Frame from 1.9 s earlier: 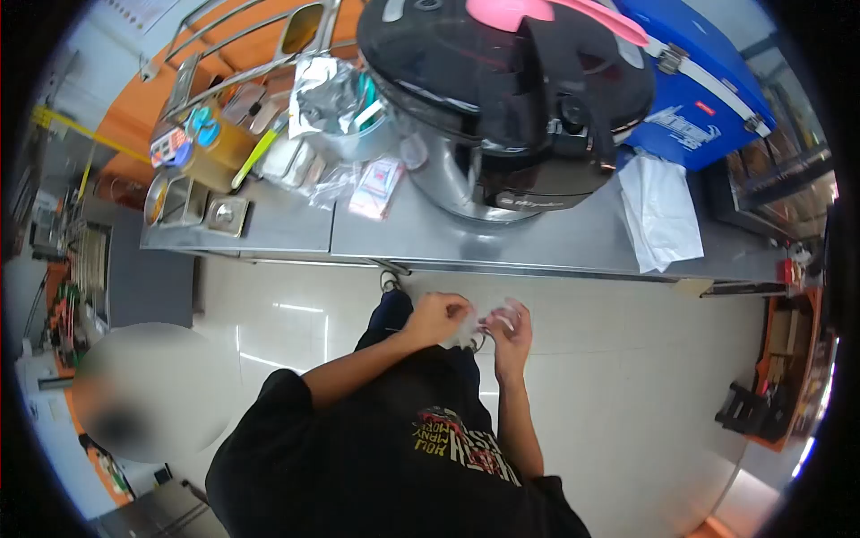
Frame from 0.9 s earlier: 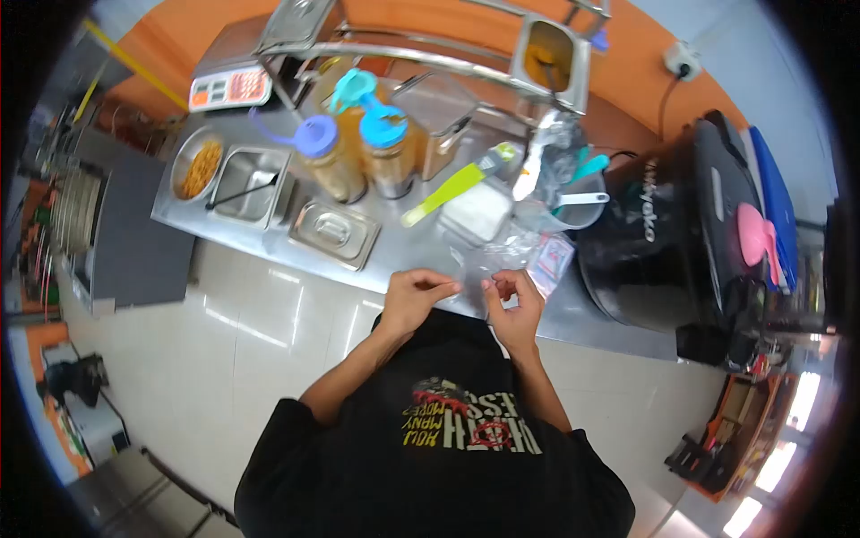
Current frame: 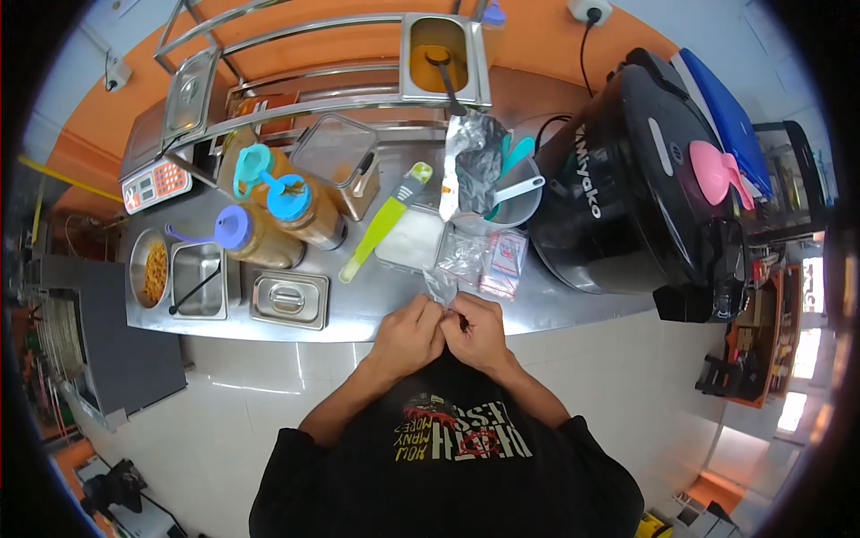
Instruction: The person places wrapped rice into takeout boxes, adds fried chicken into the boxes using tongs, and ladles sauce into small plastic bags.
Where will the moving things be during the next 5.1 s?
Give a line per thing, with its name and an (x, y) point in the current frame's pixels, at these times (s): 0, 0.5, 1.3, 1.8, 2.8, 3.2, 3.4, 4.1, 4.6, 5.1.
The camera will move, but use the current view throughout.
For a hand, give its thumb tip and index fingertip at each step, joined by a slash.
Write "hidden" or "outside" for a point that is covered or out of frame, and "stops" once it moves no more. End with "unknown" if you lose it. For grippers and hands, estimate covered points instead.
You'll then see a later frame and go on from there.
small clear zip bag: (441, 286) (465, 269) (447, 281) (427, 268) (411, 257) (404, 280) (396, 295) (427, 326) stops
small black ladle: (446, 78) (446, 78) (446, 78) (446, 78) (446, 78) (446, 78) (446, 78) (451, 48) (461, 77) (454, 85)
left hand: (437, 320)/(434, 315) (452, 302)/(450, 298) (415, 290)/(427, 297) (423, 285)/(419, 286) (410, 266)/(388, 234) (424, 317)/(419, 250) (407, 332)/(412, 275) (413, 336)/(454, 316) (407, 333)/(455, 329) (404, 334)/(448, 324)
right hand: (444, 314)/(452, 316) (474, 292)/(477, 284) (463, 262)/(459, 271) (442, 269)/(451, 263) (423, 235)/(441, 228) (410, 268)/(422, 230) (429, 237)/(438, 184) (465, 41)/(461, 36) (490, 68)/(483, 62) (475, 71)/(467, 65)

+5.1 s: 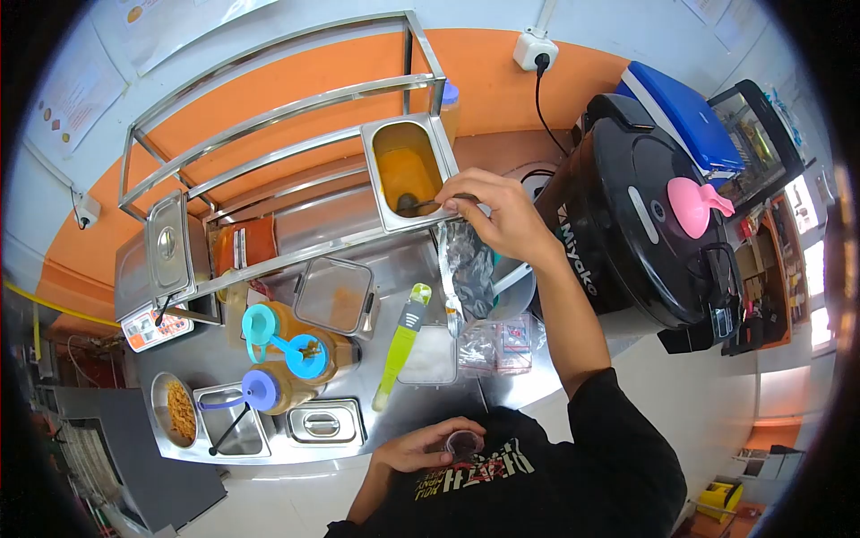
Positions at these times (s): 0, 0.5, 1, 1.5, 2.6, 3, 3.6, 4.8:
small clear zip bag: (464, 445) (461, 441) (446, 435) (440, 433) (445, 433) (451, 431) (449, 427) (464, 437)
small black ladle: (433, 203) (424, 168) (440, 212) (423, 168) (426, 178) (442, 186) (428, 180) (426, 172)
left hand: (451, 457)/(483, 432) (441, 447)/(478, 426) (419, 439)/(460, 415) (416, 437)/(453, 419) (442, 451)/(444, 440) (449, 446)/(450, 436) (446, 421)/(446, 415) (459, 449)/(465, 438)
right hand: (456, 203)/(447, 197) (451, 186)/(443, 178) (473, 211)/(465, 204) (455, 179)/(447, 171) (456, 184)/(447, 176) (465, 196)/(460, 190) (454, 189)/(447, 181) (452, 179)/(444, 171)

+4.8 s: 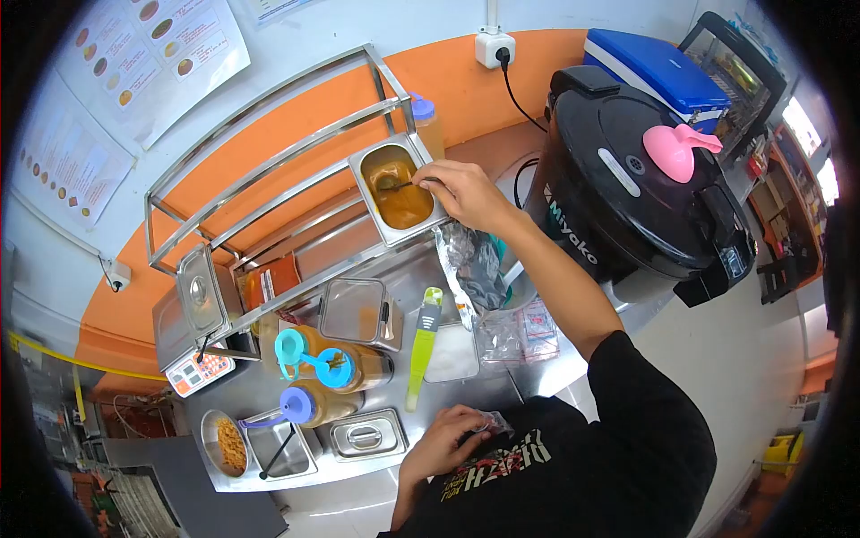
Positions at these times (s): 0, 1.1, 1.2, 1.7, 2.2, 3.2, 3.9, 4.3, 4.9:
small clear zip bag: (490, 424) (477, 402) (476, 402) (486, 411) (501, 423) (481, 453) (504, 476) (460, 470) (309, 338)
small black ladle: (411, 184) (413, 184) (414, 189) (424, 202) (419, 192) (413, 190) (432, 200) (427, 179) (451, 197)
left hand: (487, 437)/(492, 425) (471, 415)/(471, 405) (472, 416)/(473, 407) (485, 426)/(481, 417) (490, 433)/(490, 425) (475, 471)/(478, 444) (482, 488)/(514, 450) (444, 495)/(468, 444) (305, 361)/(295, 302)
right hand: (428, 185)/(421, 179) (431, 190)/(422, 184) (434, 192)/(426, 187) (442, 198)/(434, 191) (436, 195)/(429, 189) (431, 196)/(424, 190) (441, 198)/(435, 191) (441, 176)/(436, 168) (482, 172)/(476, 174)

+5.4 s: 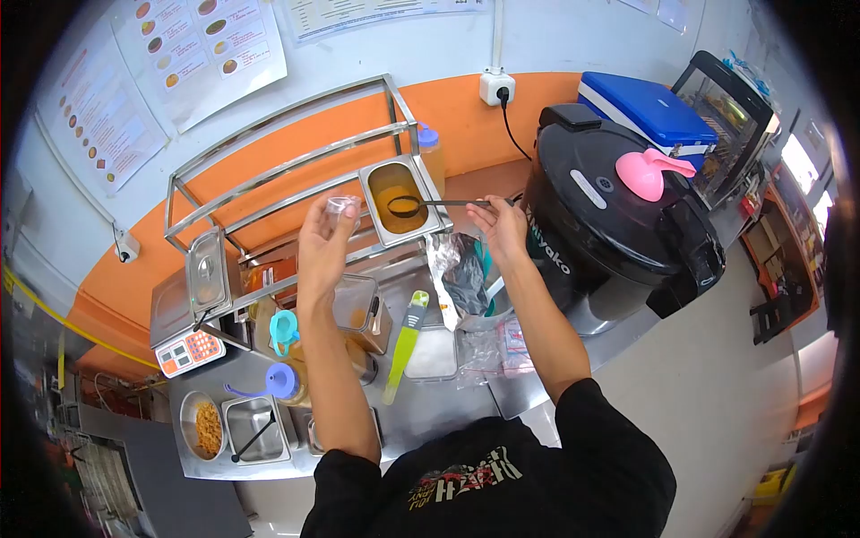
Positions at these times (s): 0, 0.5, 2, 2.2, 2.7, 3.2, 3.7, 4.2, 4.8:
small clear zip bag: (341, 213) (368, 206) (359, 183) (356, 184) (349, 184) (349, 237) (444, 393) (446, 418) (449, 417)
small black ladle: (443, 203) (446, 196) (375, 132) (376, 131) (422, 128) (429, 204) (403, 235) stops
left hand: (352, 207)/(344, 194) (381, 207)/(376, 204) (358, 174)/(358, 170) (353, 173)/(354, 169) (342, 172)/(344, 168) (319, 232)/(336, 213) (425, 391)/(443, 378) (433, 423)/(437, 417) (442, 421)/(442, 417)
right hand: (494, 197)/(489, 198) (501, 188)/(496, 190) (378, 109)/(377, 110) (383, 108)/(380, 108) (473, 106)/(462, 108) (460, 191)/(463, 188) (458, 384)/(448, 388) (457, 420)/(452, 416) (454, 418)/(453, 416)

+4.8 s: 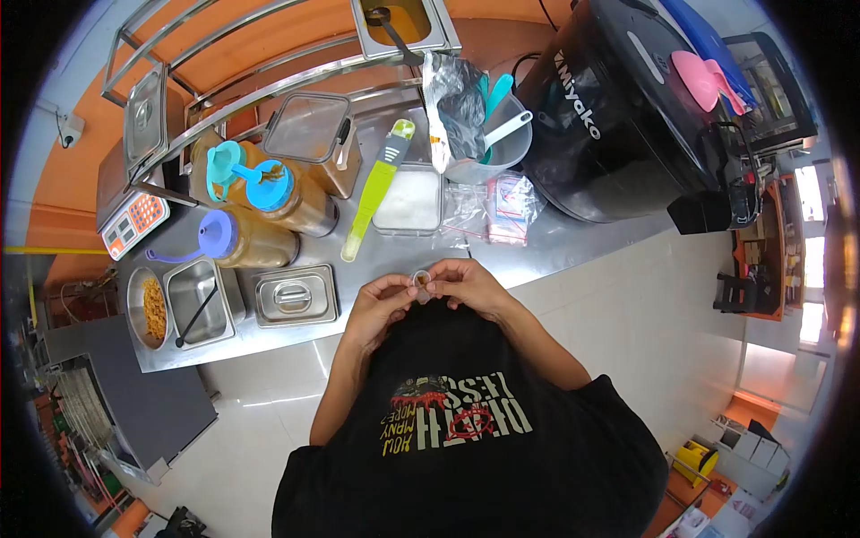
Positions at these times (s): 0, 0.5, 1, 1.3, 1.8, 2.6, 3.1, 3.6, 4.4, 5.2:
small clear zip bag: (422, 285) (417, 277) (420, 263) (417, 270) (417, 264) (416, 269) (414, 269) (421, 263) (411, 247) hidden
small clear zip bag: (512, 204) (512, 204) (512, 204) (512, 204) (512, 204) (512, 204) (512, 204) (512, 204) (522, 207) (484, 220)
left hand: (414, 289)/(414, 283) (404, 280)/(403, 277) (403, 273)/(401, 263) (403, 267)/(402, 261) (399, 268)/(398, 261) (407, 267)/(407, 260) (410, 267)/(409, 261) (410, 260)/(407, 257) (399, 243)/(385, 238) (467, 259)/(470, 246)
right hand: (428, 287)/(427, 284) (433, 274)/(436, 267) (434, 268)/(434, 261) (432, 264)/(431, 258) (431, 259)/(430, 256) (421, 267)/(421, 261) (418, 270)/(418, 264) (426, 262)/(441, 263) (532, 214)/(547, 211) (502, 234)/(516, 216)

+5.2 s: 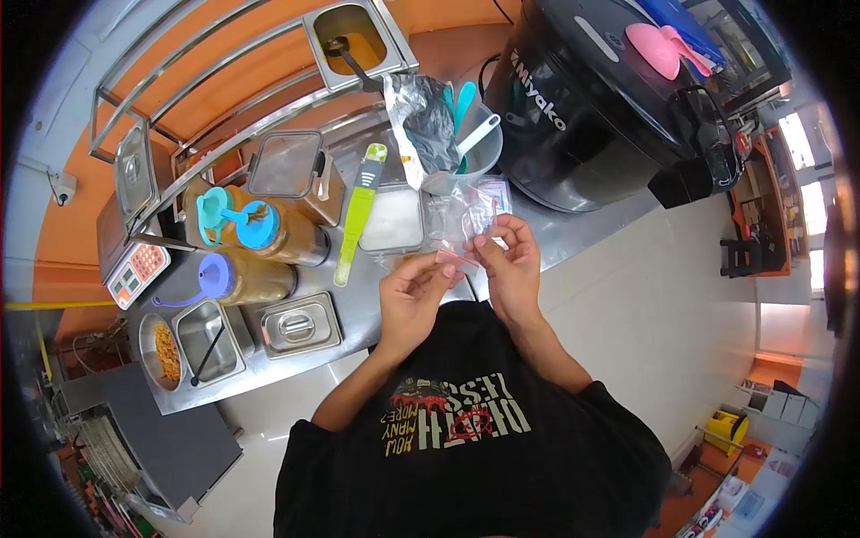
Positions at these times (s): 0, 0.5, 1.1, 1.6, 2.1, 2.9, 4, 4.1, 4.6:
small clear zip bag: (464, 229) (443, 271) (440, 238) (403, 224) (385, 211) (382, 246) (370, 258) (373, 253) (351, 221)
left hand: (449, 269)/(451, 256) (440, 274)/(438, 270) (431, 281)/(427, 279) (390, 254)/(377, 253) (374, 261)/(368, 245) (394, 273)/(378, 274) (392, 293)/(369, 216) (393, 290)/(373, 217) (365, 256)/(344, 194)
right hand: (481, 240)/(493, 220) (448, 289)/(447, 272) (457, 257)/(463, 257) (425, 238)/(421, 228) (407, 234)/(398, 224) (397, 234)/(400, 224) (370, 236)/(354, 187) (367, 232)/(349, 186) (359, 74)/(365, 58)

